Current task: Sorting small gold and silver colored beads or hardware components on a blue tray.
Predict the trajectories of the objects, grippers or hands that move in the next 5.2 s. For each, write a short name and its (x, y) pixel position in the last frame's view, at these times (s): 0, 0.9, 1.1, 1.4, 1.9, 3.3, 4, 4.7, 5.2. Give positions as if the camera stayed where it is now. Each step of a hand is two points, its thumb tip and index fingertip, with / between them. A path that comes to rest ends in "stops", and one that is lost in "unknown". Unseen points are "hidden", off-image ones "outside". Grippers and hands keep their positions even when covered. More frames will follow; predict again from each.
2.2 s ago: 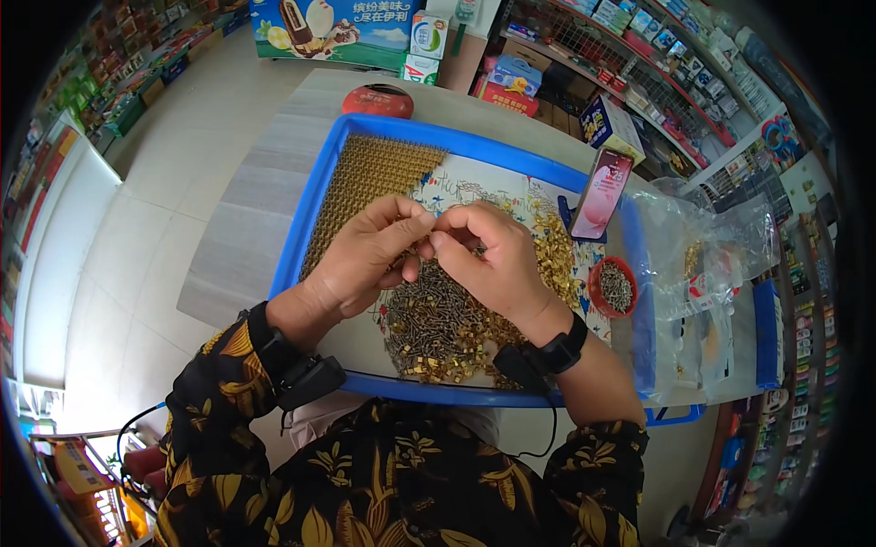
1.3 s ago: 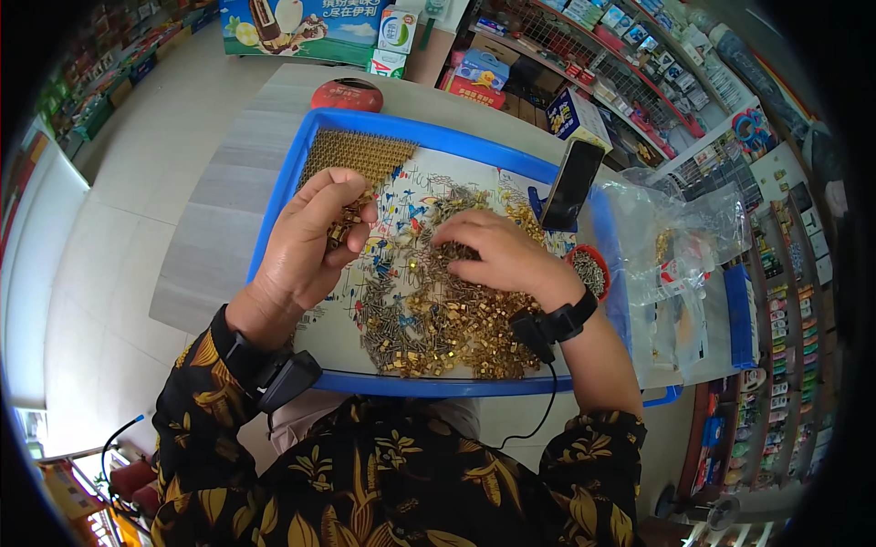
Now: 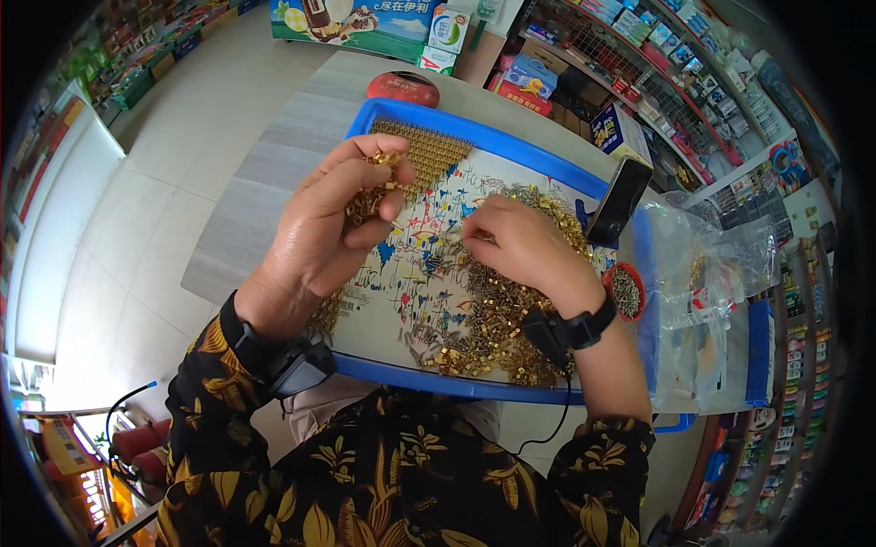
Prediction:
handful of small gold metal caps: (368, 198) (395, 215) (398, 223) (402, 232) (404, 231) (418, 201) hidden hidden (381, 197)
small silver metal pin: hidden hidden (414, 274) (460, 220) (441, 213) (455, 196) (385, 183) (437, 194) (422, 199)
left hand: (377, 157)/(398, 147) (412, 183)/(420, 173) (416, 194)/(426, 183) (423, 202)/(433, 192) (422, 202)/(424, 197) (445, 202)/(444, 202) (379, 180)/(385, 178) (424, 194)/(424, 194) (416, 195)/(411, 188)
right hand: (475, 248)/(477, 238) (432, 270)/(437, 263) (427, 285)/(434, 277) (465, 218)/(457, 207) (453, 219)/(443, 207) (466, 195)/(462, 193) (426, 199)/(426, 190) (450, 204)/(438, 192) (440, 213)/(429, 189)

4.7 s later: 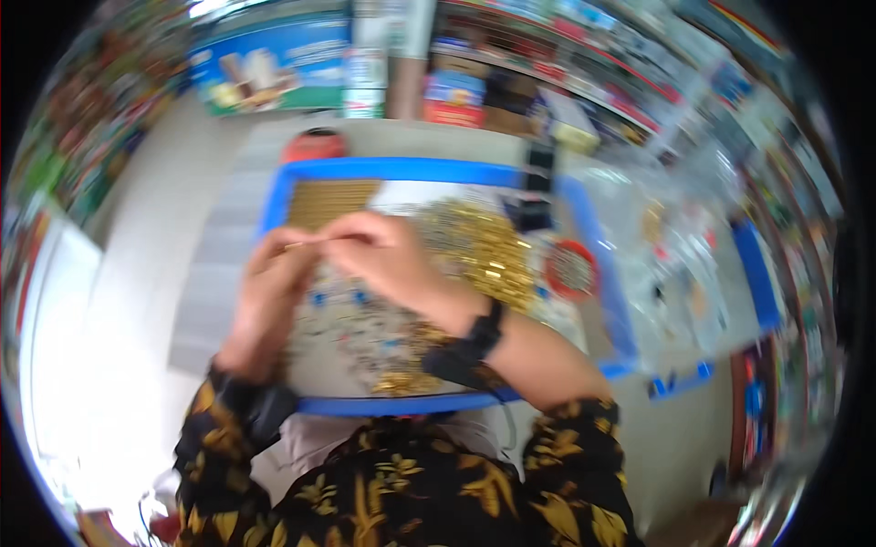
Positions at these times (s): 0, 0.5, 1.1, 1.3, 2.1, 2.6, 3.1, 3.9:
handful of small gold metal caps: hidden (273, 259) (227, 285) (245, 299) (252, 306) (252, 311) (262, 311) (263, 298)
small silver metal pin: (319, 241) (304, 250) (303, 244) (303, 305) (290, 301) hidden hidden hidden
small silver metal pin: hidden hidden hidden hidden hidden hidden (357, 319) (290, 290)
left hand: (309, 245)/(311, 244) (298, 249)/(294, 244) (219, 246)/(232, 240) (231, 262)/(248, 256) (247, 272)/(255, 264) (255, 277)/(262, 267) (270, 284)/(272, 278) (282, 289)/(287, 281)
right hand: (329, 245)/(319, 239) (323, 257)/(308, 239) (310, 252)/(307, 236) (309, 311)/(309, 297) (299, 304)/(304, 288) (351, 314)/(359, 299) (368, 314)/(373, 304) (296, 293)/(295, 287)

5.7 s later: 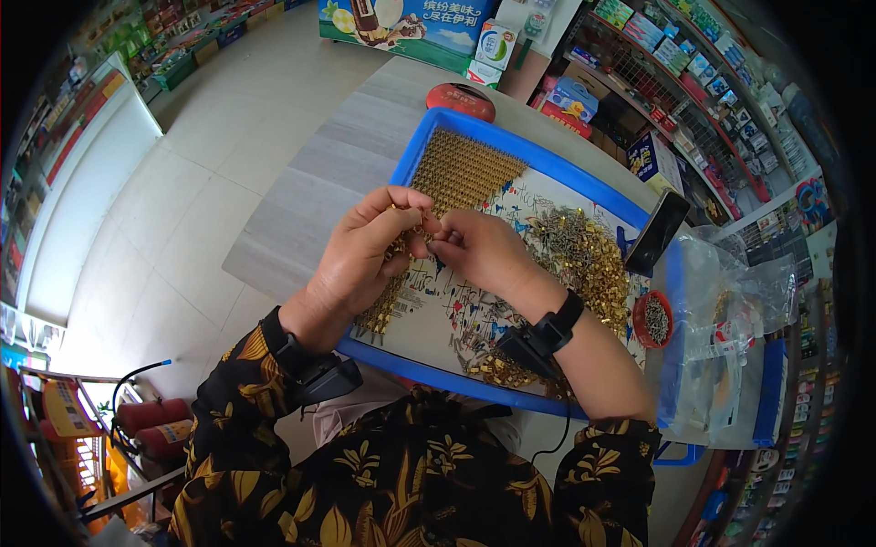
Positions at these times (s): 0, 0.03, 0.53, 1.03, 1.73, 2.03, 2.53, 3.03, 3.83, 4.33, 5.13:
handful of small gold metal caps: (398, 245) (400, 245) (410, 251) (407, 249) (414, 236) (414, 237) (409, 234) (398, 240) (404, 249) (405, 257) (406, 257)
small silver metal pin: hidden hidden hidden hidden (457, 238) (455, 237) (448, 239) (446, 240) (436, 239) hidden hidden
left hand: (415, 212)/(423, 202) (416, 212)/(424, 203) (428, 221)/(438, 213) (427, 215)/(435, 215) (442, 233)/(448, 232) (445, 236)/(446, 232) (438, 230)/(441, 226) (411, 194)/(427, 200) (420, 223)/(439, 207) (427, 219)/(439, 219) (429, 226)/(438, 225)
right hand: (440, 248)/(449, 240) (440, 248)/(449, 239) (487, 290)/(487, 280) (495, 292)/(496, 287) (468, 241)/(456, 226) (465, 240)/(458, 231) (461, 245)/(458, 229) (455, 240)/(457, 225) (444, 241)/(453, 231) (493, 256)/(501, 246) (494, 270)/(498, 262)

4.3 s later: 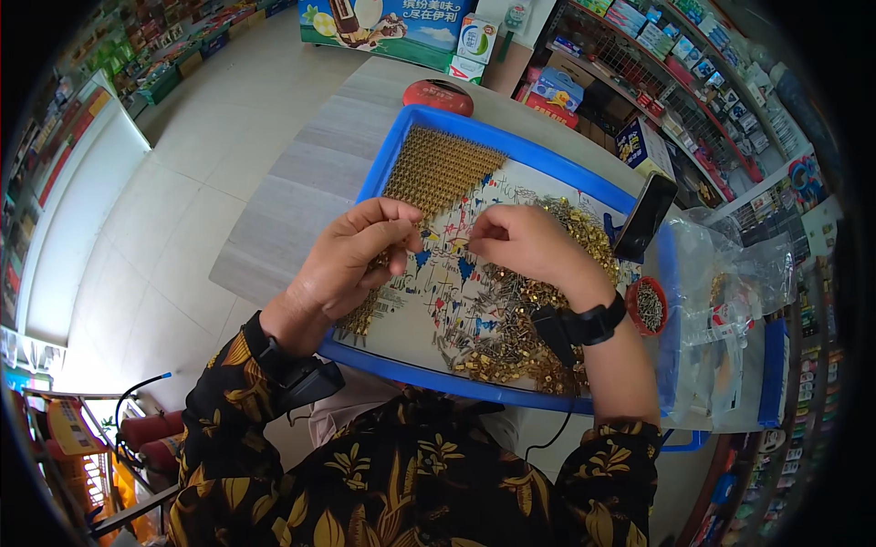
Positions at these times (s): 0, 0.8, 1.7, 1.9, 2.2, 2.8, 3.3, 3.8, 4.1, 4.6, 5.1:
handful of small gold metal caps: (382, 257) (382, 257) (385, 262) (393, 240) (394, 235) (388, 224) (373, 240) (382, 250) (382, 257) (398, 262) (391, 255)
small silver metal pin: hidden (467, 268) (429, 236) (426, 236) (431, 234) (421, 233) (430, 238) (426, 230) hidden hidden hidden
left hand: (401, 217)/(414, 216) (404, 225)/(414, 223) (411, 229)/(419, 224) (415, 232)/(418, 224) (423, 239)/(423, 228) (412, 224)/(413, 218) (386, 207)/(395, 197) (398, 211)/(408, 207) (402, 216)/(413, 215) (416, 233)/(426, 225) (411, 227)/(420, 220)
right hand: (474, 251)/(483, 240) (477, 265)/(481, 257) (445, 241)/(436, 230) (440, 241)/(431, 230) (442, 230)/(437, 222) (434, 236)/(430, 222) (435, 238)/(443, 227) (431, 234)/(446, 226) (465, 231)/(473, 223) (486, 270)/(492, 259) (477, 250)/(474, 244)

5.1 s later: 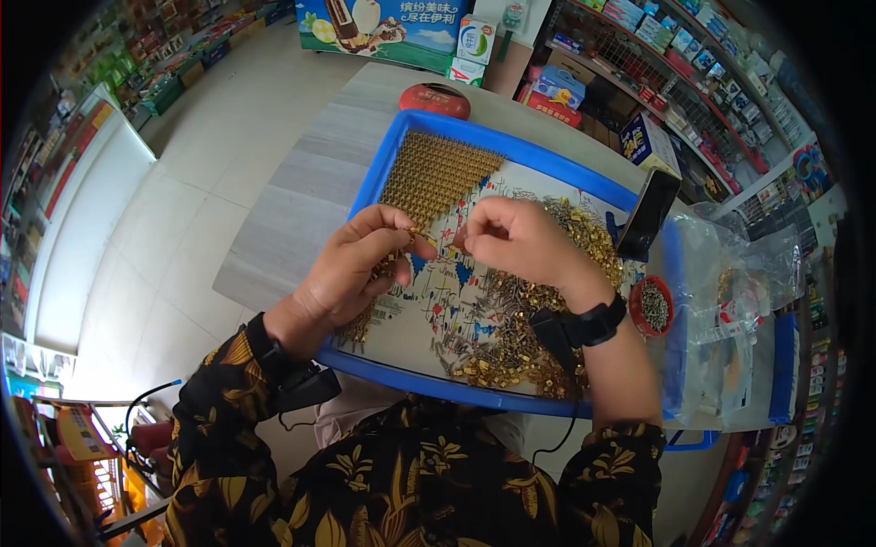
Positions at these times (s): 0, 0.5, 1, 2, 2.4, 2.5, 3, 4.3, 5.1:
small silver metal pin: (456, 248) (421, 232) (420, 236) (438, 234) hidden hidden hidden hidden hidden
small silver metal pin: hidden hidden hidden hidden hidden hidden (490, 260) (424, 241) (428, 234)
left hand: (404, 234)/(413, 227) (411, 234)/(413, 231) (410, 231)/(414, 229) (388, 223)/(402, 214) (397, 228)/(397, 228) (395, 229)/(395, 226) (405, 241)/(418, 244) (418, 237)/(434, 235) (422, 238)/(423, 234)
right hand: (472, 254)/(469, 249) (433, 234)/(428, 224) (433, 237)/(431, 218) (448, 230)/(456, 224) (490, 251)/(499, 243) (493, 253)/(504, 244) (499, 260)/(509, 255) (440, 244)/(428, 236) (437, 237)/(434, 228)

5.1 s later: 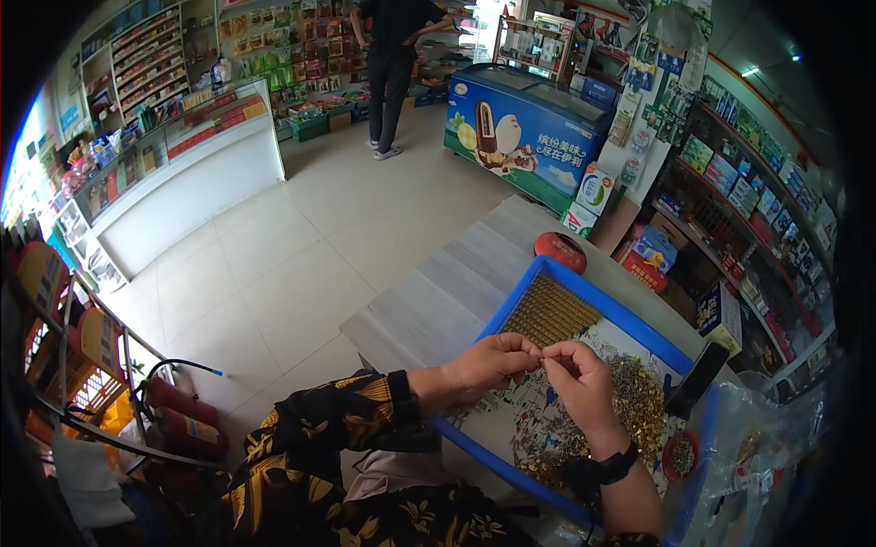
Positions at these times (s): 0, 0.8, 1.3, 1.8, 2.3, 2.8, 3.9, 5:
handful of small gold metal caps: hidden (491, 363) (500, 355) (504, 361) (503, 371) (504, 376) (504, 378) (504, 387)
small silver metal pin: (542, 358) (558, 335) (546, 355) (541, 353) hidden hidden hidden hidden
small silver metal pin: hidden hidden hidden hidden hidden hidden (555, 402) (536, 373)
left hand: (536, 360)/(537, 357) (517, 339)/(526, 328) (518, 332)/(522, 337) (524, 333)/(534, 345) (525, 347)/(536, 358) (530, 358)/(540, 356) (528, 360)/(535, 361) (531, 368)/(532, 369)
right hand: (549, 362)/(549, 355) (564, 346)/(567, 337) (549, 360)/(556, 353) (547, 355)/(553, 353) (569, 393)/(577, 388) (570, 403)/(578, 398) (564, 405)/(569, 399) (541, 382)/(545, 372)

